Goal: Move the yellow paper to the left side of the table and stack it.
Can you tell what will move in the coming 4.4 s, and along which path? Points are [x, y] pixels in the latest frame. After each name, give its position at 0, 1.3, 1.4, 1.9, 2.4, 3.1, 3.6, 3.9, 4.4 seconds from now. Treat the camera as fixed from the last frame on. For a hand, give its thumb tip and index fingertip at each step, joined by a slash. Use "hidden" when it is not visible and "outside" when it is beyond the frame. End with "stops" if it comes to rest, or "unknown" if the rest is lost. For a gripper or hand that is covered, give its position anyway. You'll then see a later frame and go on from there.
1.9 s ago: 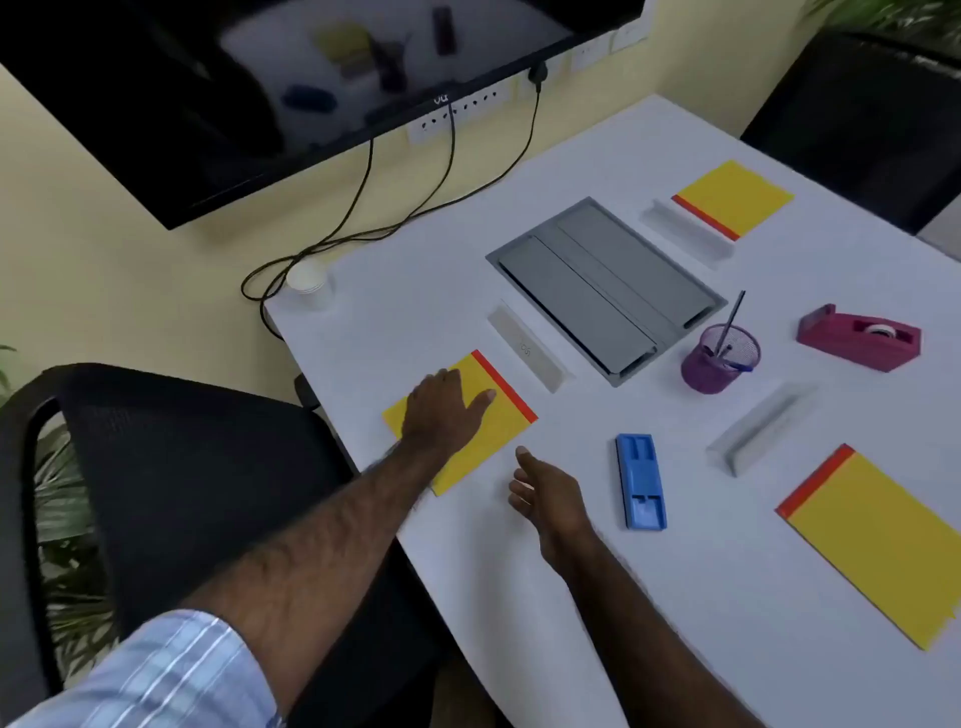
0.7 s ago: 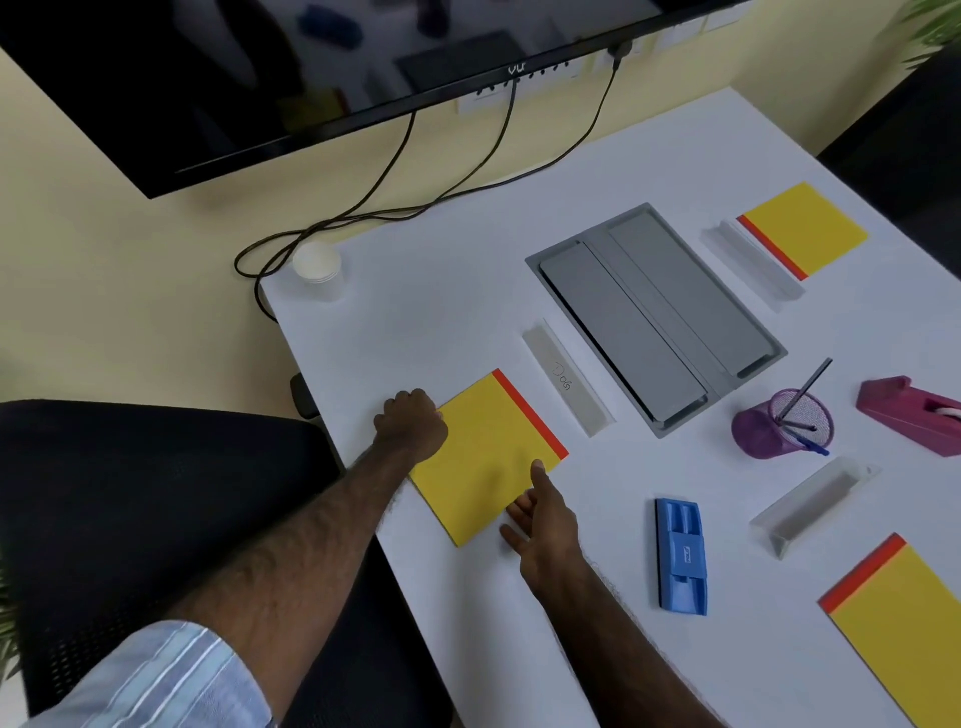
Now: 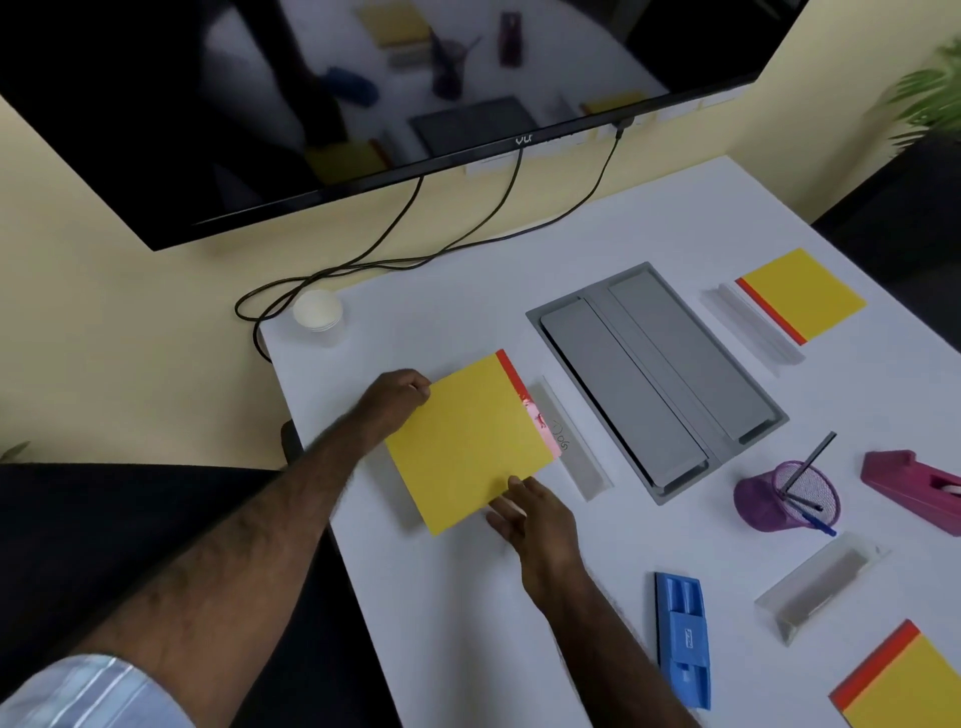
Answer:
yellow notepad with red binding: [470, 441] [473, 294] stops
left hand: [421, 392]/[429, 391] [434, 321]/[431, 326] [434, 320]/[430, 323] [437, 319]/[413, 317] [516, 388]/[486, 368] [653, 686]/[618, 607] outside outside outside
right hand: [513, 483]/[510, 480] [500, 319]/[503, 311] [497, 320]/[503, 307] [518, 330]/[514, 326] [552, 393]/[577, 365] [691, 685]/[746, 622] outside outside outside

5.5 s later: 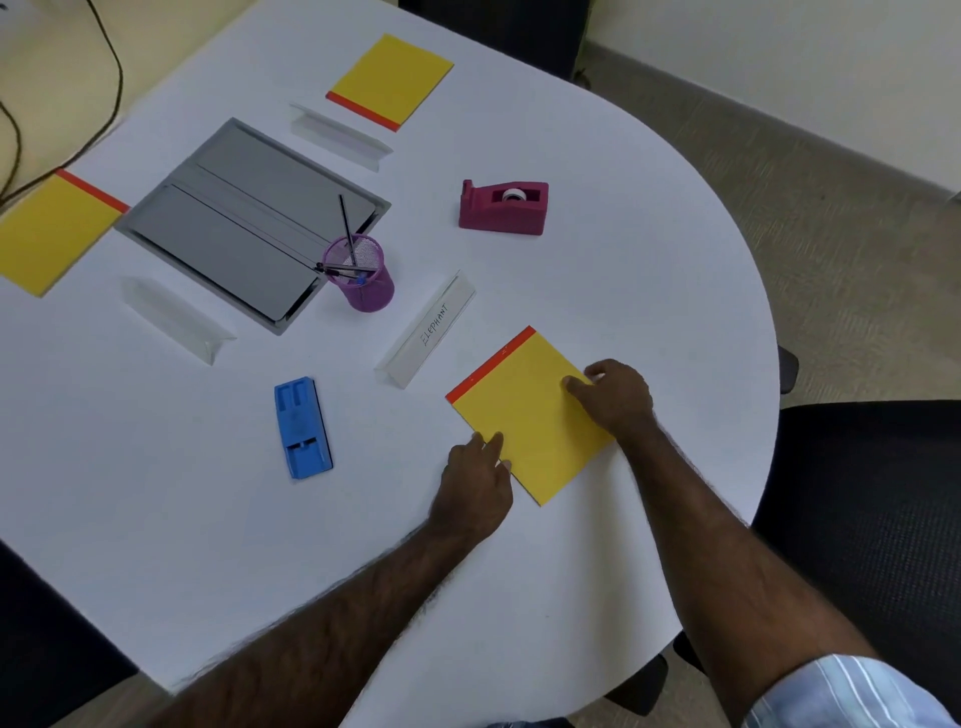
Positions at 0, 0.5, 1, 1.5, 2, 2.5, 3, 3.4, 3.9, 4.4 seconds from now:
yellow notepad with red binding: [535, 413] [519, 420] [391, 417] [234, 435] [121, 358] [112, 323] [73, 265] [24, 224] [24, 228] [33, 231]
left hand: [504, 464]/[493, 433] [454, 461]/[447, 439] [297, 550]/[307, 498] [68, 605]/[94, 572] outside outside outside outside outside outside
right hand: [567, 379]/[587, 376] [557, 409]/[543, 406] [407, 435]/[394, 435] [232, 482]/[225, 455] [133, 408]/[126, 386] [113, 318]/[129, 308] [72, 252]/[100, 239] [34, 214]/[59, 210] [55, 226]/[60, 223] [90, 217]/[116, 195]

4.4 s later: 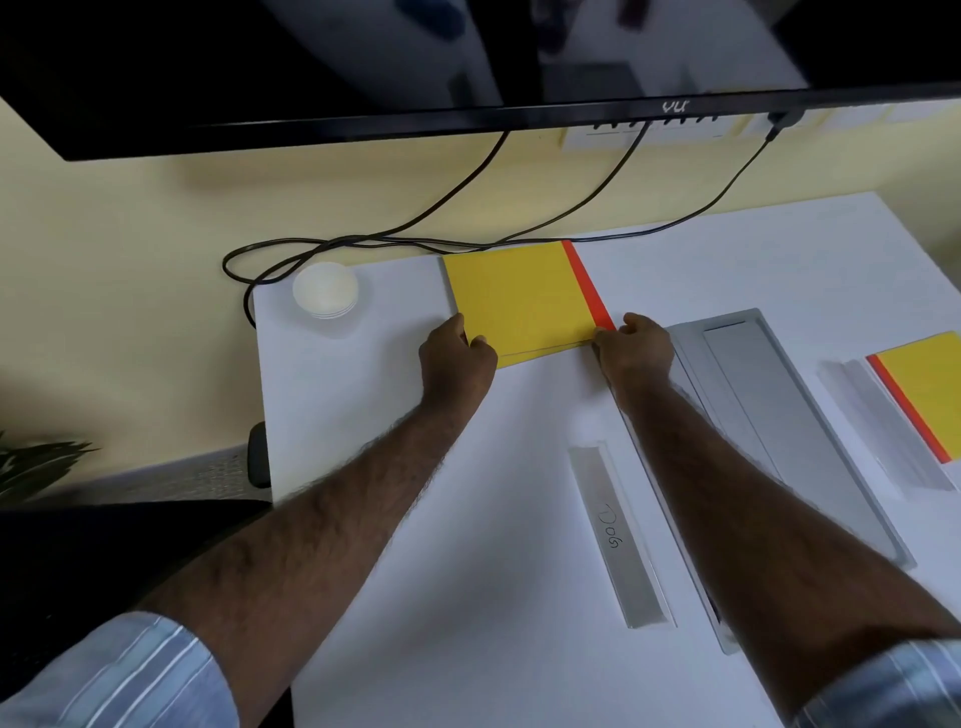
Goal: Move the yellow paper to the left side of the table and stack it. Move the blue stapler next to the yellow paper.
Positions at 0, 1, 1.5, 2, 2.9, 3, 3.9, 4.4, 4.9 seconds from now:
blue plastic stapler-like block: outside outside outside outside outside outside [449, 332] [427, 307] [425, 318]
left hand: [475, 346]/[464, 347] [503, 360]/[479, 323] [632, 609]/[615, 543] outside outside outside [449, 406]/[420, 359] [427, 358]/[409, 329] [437, 394]/[402, 348]
right hand: [598, 338]/[624, 323] [632, 394]/[663, 350] outside/[804, 701] outside outside outside [421, 367]/[462, 334] [412, 331]/[442, 305] [425, 363]/[463, 327]

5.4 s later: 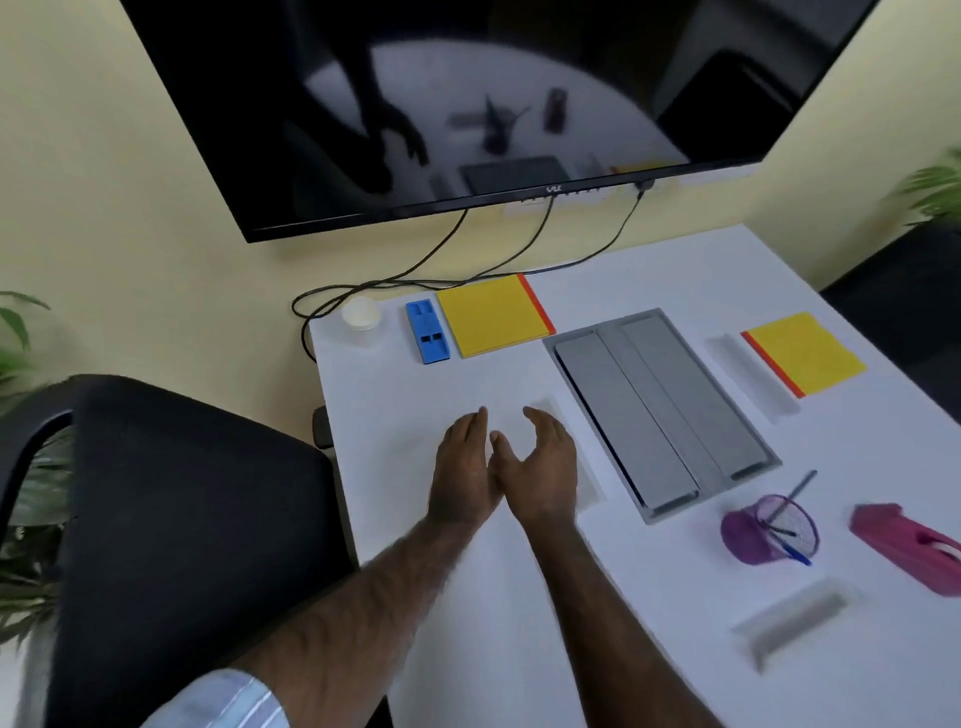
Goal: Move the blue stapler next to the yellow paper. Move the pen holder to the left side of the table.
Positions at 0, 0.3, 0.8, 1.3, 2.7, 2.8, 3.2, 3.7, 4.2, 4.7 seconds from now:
purple mesh pen holder: [769, 531] [769, 531] [769, 531] [769, 531] [769, 531] [769, 531] [769, 533] [759, 522] [668, 410] [599, 311]
left hand: [511, 464]/[481, 421] [544, 553]/[515, 499] [548, 685]/[527, 613] outside [773, 637]/[756, 559] [770, 614]/[751, 540] [752, 582]/[745, 518] [732, 556]/[724, 499] [609, 422]/[598, 380] [528, 367]/[520, 341]
right hand: [498, 434]/[526, 410] [536, 513]/[569, 486] [611, 696]/[671, 653] outside [768, 579]/[839, 545] [760, 563]/[837, 529] [746, 543]/[808, 520] [745, 519]/[797, 505] [654, 420]/[698, 390] [586, 316]/[619, 287]

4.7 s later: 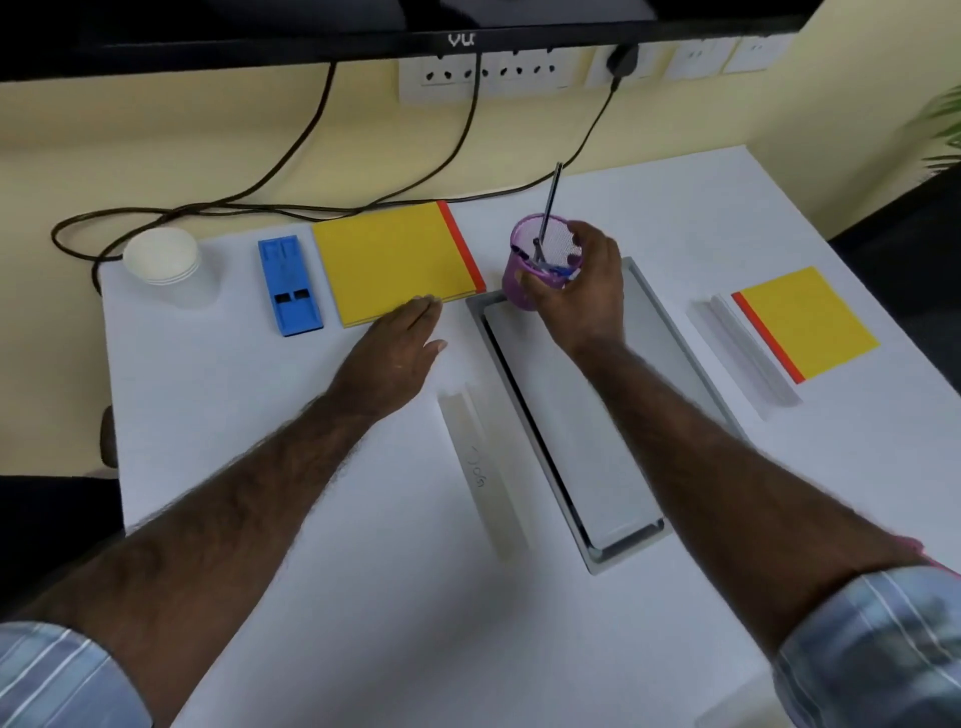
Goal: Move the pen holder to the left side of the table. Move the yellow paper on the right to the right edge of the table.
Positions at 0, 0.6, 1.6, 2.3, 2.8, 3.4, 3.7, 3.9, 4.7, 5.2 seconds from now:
purple mesh pen holder: [541, 261] [509, 233] stops
left hand: [433, 344]/[422, 305] [410, 349]/[409, 323] [431, 387]/[428, 352] outside unknown
right hand: [519, 270]/[571, 225] [488, 233]/[537, 197] [563, 438]/[635, 378] outside unknown

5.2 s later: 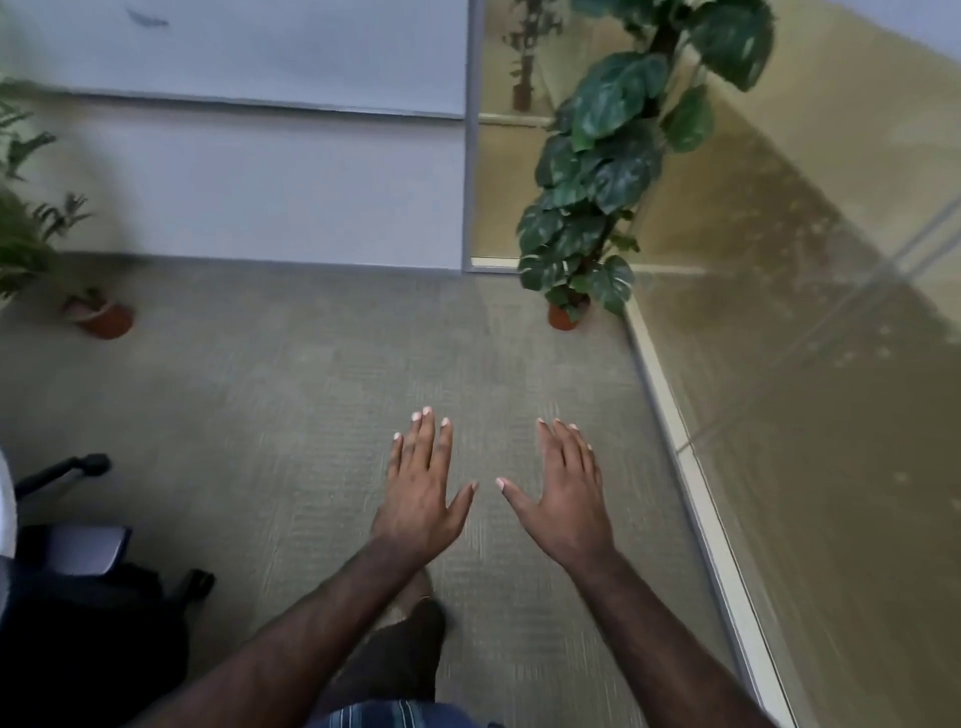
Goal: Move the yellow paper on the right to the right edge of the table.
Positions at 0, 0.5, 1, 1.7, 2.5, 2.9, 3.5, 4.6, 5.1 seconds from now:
left hand: [466, 475]/[435, 417] [342, 319]/[307, 288] [231, 252]/[185, 235] [15, 259]/outside outside outside outside outside outside
right hand: [497, 469]/[540, 412] [351, 302]/[376, 257] [234, 235]/[238, 196] outside outside outside outside outside outside

